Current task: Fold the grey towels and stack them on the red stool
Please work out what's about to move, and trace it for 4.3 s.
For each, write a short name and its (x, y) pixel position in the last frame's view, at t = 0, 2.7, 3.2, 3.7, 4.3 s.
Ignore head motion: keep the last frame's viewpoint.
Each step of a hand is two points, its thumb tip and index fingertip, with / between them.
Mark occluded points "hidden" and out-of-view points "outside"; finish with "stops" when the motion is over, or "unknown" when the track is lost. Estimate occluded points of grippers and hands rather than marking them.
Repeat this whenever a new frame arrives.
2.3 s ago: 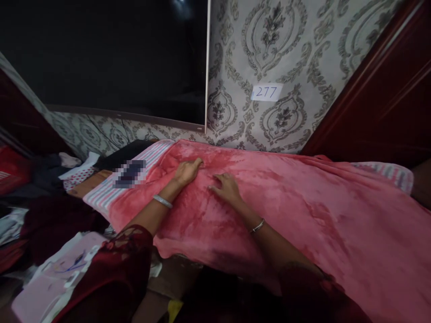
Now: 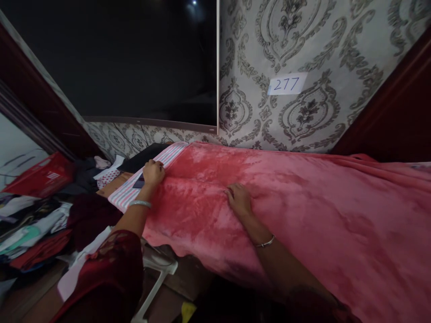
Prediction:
pink fleece blanket: (283, 208) (268, 203) (262, 203) (274, 210) (289, 224)
right hand: (226, 190)/(224, 191) (322, 211)/(315, 204) (414, 245)/(402, 240) outside/(423, 239) outside

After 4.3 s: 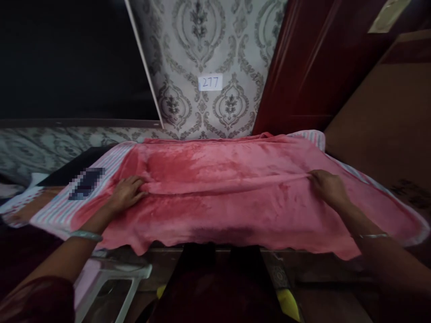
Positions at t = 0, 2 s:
pink fleece blanket: (222, 190) (230, 186)
left hand: (144, 191)/(145, 187) (141, 124)/(136, 128)
right hand: (309, 177)/(304, 177) (338, 121)/(337, 122)

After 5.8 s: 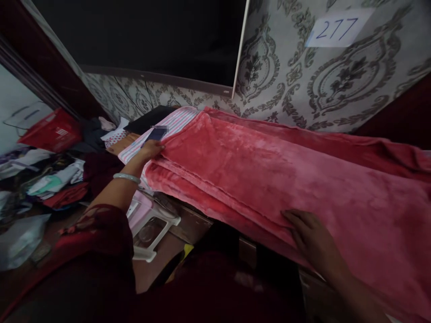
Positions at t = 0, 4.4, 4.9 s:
pink fleece blanket: (296, 184) (260, 163) (266, 163)
right hand: (293, 224)/(282, 215) outside unknown

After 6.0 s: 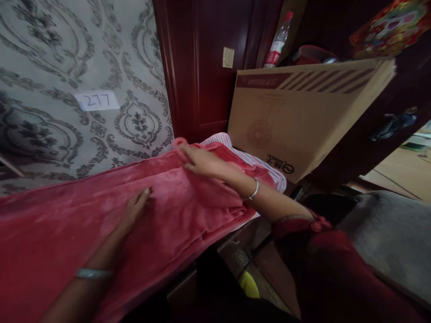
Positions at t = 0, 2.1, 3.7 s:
pink fleece blanket: (128, 224) (114, 246) (117, 249)
left hand: (147, 191)/(153, 191) (164, 236)/(148, 220) (153, 263)/(153, 257)
right hand: (188, 166)/(175, 151) (187, 154)/(184, 154) (171, 267)/(147, 257)

